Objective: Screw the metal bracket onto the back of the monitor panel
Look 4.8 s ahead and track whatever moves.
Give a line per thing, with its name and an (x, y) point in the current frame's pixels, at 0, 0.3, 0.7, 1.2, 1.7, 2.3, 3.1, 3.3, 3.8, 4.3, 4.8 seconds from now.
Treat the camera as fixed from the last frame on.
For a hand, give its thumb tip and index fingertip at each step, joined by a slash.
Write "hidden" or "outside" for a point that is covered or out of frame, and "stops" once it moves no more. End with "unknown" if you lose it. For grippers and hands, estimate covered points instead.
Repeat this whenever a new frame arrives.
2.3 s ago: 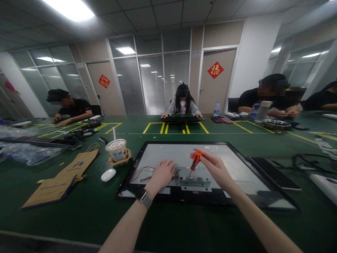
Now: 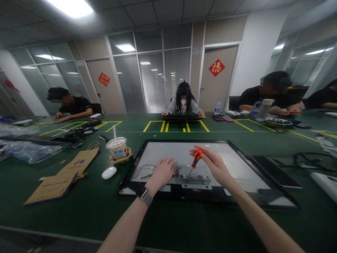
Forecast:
right hand: (201, 154)/(194, 147) (199, 155)/(196, 152) (200, 156)/(195, 151) (199, 157)/(197, 155) (201, 156)/(199, 152) (202, 154)/(197, 150) stops

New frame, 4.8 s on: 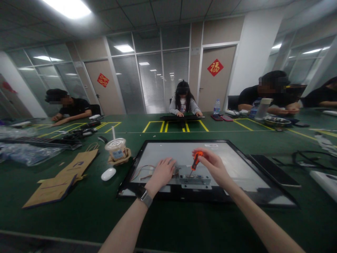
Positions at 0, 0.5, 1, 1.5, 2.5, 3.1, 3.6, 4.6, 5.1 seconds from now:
right hand: (199, 157)/(194, 151) (197, 159)/(194, 151) (200, 157)/(194, 147) (200, 157)/(194, 148) (199, 157)/(194, 154) (198, 159)/(197, 159) (201, 156)/(198, 158) (199, 157)/(195, 155) (201, 154)/(194, 149)

